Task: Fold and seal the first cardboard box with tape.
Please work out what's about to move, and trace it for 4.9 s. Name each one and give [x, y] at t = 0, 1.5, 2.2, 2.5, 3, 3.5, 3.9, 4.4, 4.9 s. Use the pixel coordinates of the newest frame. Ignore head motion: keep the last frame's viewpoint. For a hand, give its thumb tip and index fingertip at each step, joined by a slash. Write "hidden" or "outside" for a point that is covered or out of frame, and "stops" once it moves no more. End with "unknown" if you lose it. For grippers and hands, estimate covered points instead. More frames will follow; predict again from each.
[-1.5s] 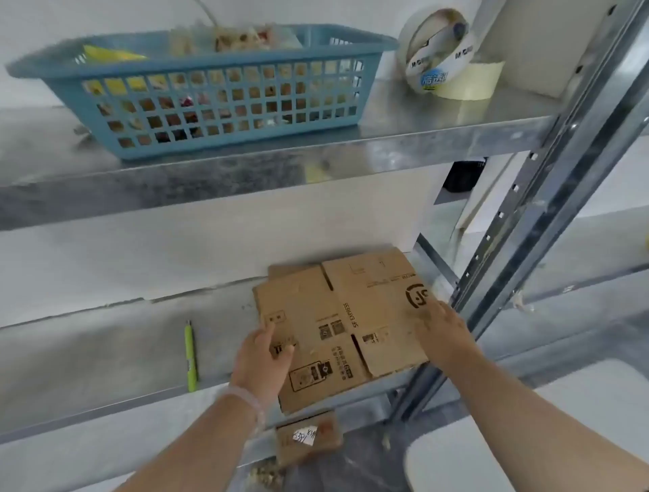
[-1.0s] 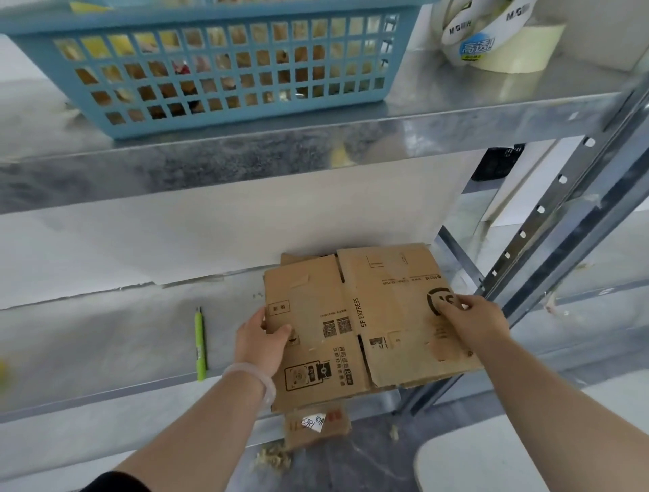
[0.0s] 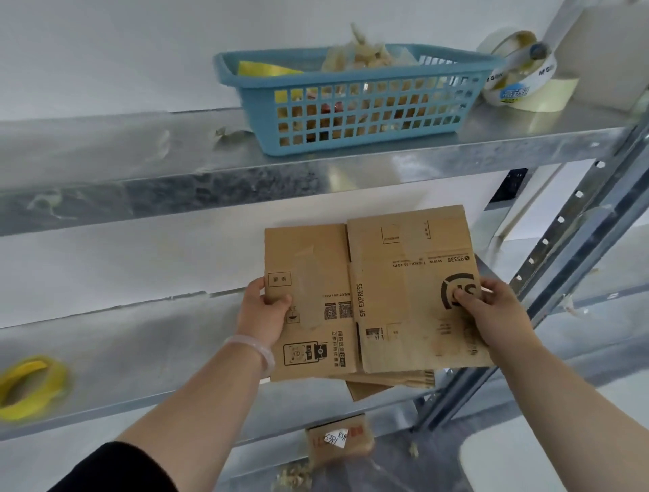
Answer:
brown SF Express cardboard box: [371, 296] [54, 339] [52, 330] [69, 328] [65, 338] [76, 347] [74, 346] [104, 354] [94, 355]
left hand: [287, 295]/[277, 279] [53, 326]/[56, 305] [60, 329]/[13, 256] [64, 322]/[29, 254] [48, 358]/[60, 302] [75, 360]/[65, 308] [74, 374]/[66, 321] [98, 342]/[102, 314] [78, 353]/[110, 318]
right hand: [455, 286]/[463, 279] [101, 338]/[119, 323] [100, 334]/[164, 229] [120, 326]/[175, 229] [100, 360]/[147, 281] [107, 378]/[139, 295] [88, 395]/[142, 311] [120, 359]/[164, 305] [119, 356]/[156, 309]

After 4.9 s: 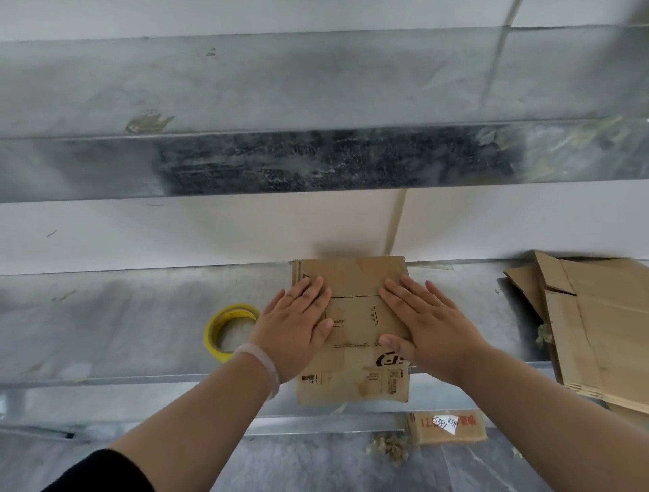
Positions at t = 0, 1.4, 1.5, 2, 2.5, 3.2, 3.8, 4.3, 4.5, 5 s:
yellow tape roll: [233, 333] [369, 272] [374, 272] [389, 270] [397, 266] [392, 273] [399, 277] [406, 275] [409, 274] [451, 271]
left hand: [328, 318]/[331, 280] [356, 277]/[359, 260] [364, 275]/[368, 263] [374, 270]/[376, 276] [389, 260]/[381, 267] [381, 256]/[393, 253] [381, 253]/[394, 250] [387, 250]/[396, 248] [391, 254]/[400, 252] [428, 262]/[421, 263]
right hand: [385, 333]/[381, 279] [379, 327]/[365, 284] [382, 310]/[373, 279] [390, 276]/[389, 279] [400, 268]/[399, 278] [399, 274]/[404, 286] [401, 279]/[405, 291] [406, 278]/[409, 289] [421, 268]/[415, 276] [477, 270]/[470, 277]

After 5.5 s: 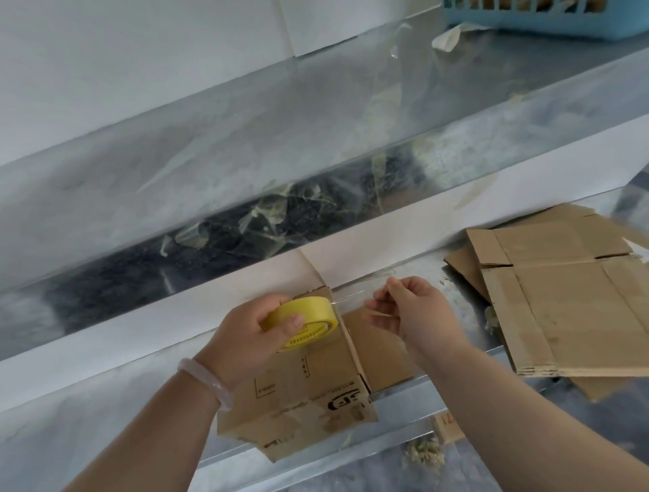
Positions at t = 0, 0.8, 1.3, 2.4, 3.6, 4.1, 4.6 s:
yellow tape roll: [301, 322] [308, 324] [308, 323] [305, 318] [276, 331] [286, 320] [289, 321]
left hand: [304, 315]/[302, 309] [330, 325]/[322, 304] [328, 325]/[320, 306] [324, 316]/[321, 309] [297, 319]/[295, 307] [323, 288]/[309, 288] [330, 286]/[317, 291]
right hand: [389, 282]/[381, 289] [384, 312]/[377, 324] [355, 328]/[362, 339] [320, 347]/[321, 292] [316, 348]/[314, 301] [314, 347]/[317, 298] [326, 328]/[317, 298]

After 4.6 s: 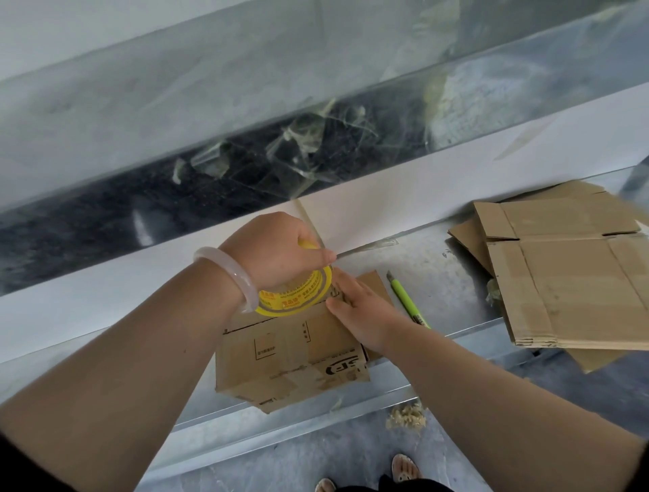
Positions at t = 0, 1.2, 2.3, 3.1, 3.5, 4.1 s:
yellow tape roll: [293, 284] [219, 334] [254, 257] [285, 291] stops
left hand: [338, 250]/[322, 256] [247, 313]/[251, 291] [228, 259]/[231, 242] [261, 290]/[270, 267] [252, 296]/[263, 272] [250, 294]/[266, 269]
right hand: [328, 295]/[319, 264] [326, 295]/[319, 264] [322, 298]/[308, 274] [335, 277]/[313, 273] [345, 284]/[339, 283] [380, 242]/[374, 235]

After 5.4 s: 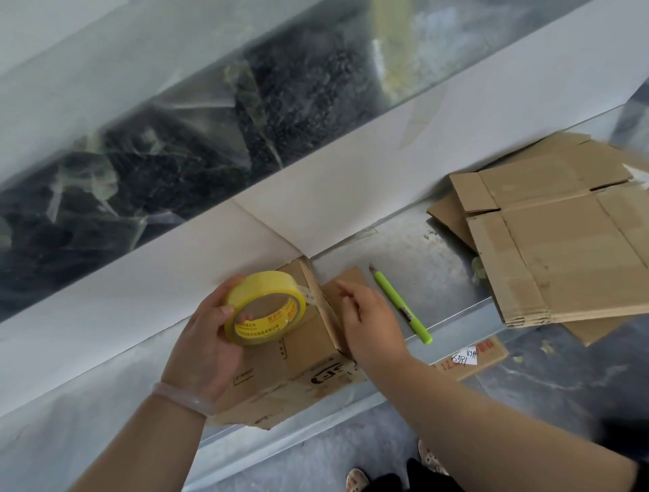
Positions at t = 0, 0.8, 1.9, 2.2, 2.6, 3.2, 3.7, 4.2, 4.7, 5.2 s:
brown SF Express cardboard box: [286, 350] [269, 358] [248, 361] [245, 363] [242, 365] [239, 366] [239, 366] [224, 370] [214, 372] [188, 384]
yellow tape roll: [264, 308] [261, 309] [201, 335] [195, 337] [158, 358] [158, 382] [181, 376] [178, 389] stops
left hand: [233, 305]/[249, 283] [235, 309]/[248, 282] [212, 332]/[227, 299] [209, 331]/[216, 300] [155, 347]/[180, 330] [158, 380]/[182, 344] [197, 367]/[183, 334] [203, 367]/[188, 342] [201, 366]/[184, 338] [195, 369]/[189, 350]
right hand: [347, 297]/[337, 281] [290, 331]/[282, 258] [291, 322]/[274, 280] [292, 323]/[273, 280] [292, 322]/[274, 279] [292, 322]/[273, 285] [292, 321]/[272, 296] [269, 329]/[265, 289] [243, 403]/[238, 306] [230, 410]/[234, 306]

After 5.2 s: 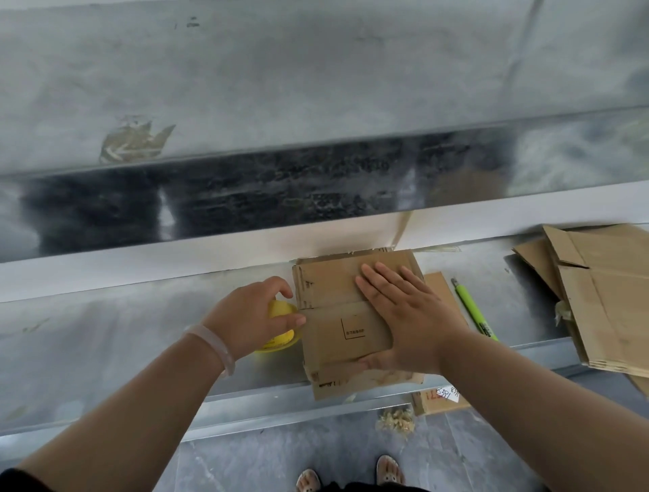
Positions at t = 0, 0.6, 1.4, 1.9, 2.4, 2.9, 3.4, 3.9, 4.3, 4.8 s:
yellow tape roll: [277, 326] [272, 320] [266, 337] [270, 335] [258, 333] [249, 334] [244, 349] [259, 337] [283, 328] [287, 344]
left hand: [305, 314]/[293, 295] [298, 304]/[289, 301] [299, 310]/[291, 310] [299, 312]/[295, 308] [282, 324]/[285, 298] [268, 331]/[269, 295] [269, 326]/[261, 313] [280, 323]/[281, 304] [291, 318]/[287, 320] [295, 313]/[289, 328]
right hand: [359, 359]/[357, 269] [353, 361]/[350, 273] [352, 357]/[347, 275] [327, 365]/[332, 280] [330, 342]/[330, 279] [330, 337]/[332, 279] [330, 339]/[331, 280] [329, 339]/[332, 280] [331, 340]/[332, 280] [485, 301]/[487, 288]

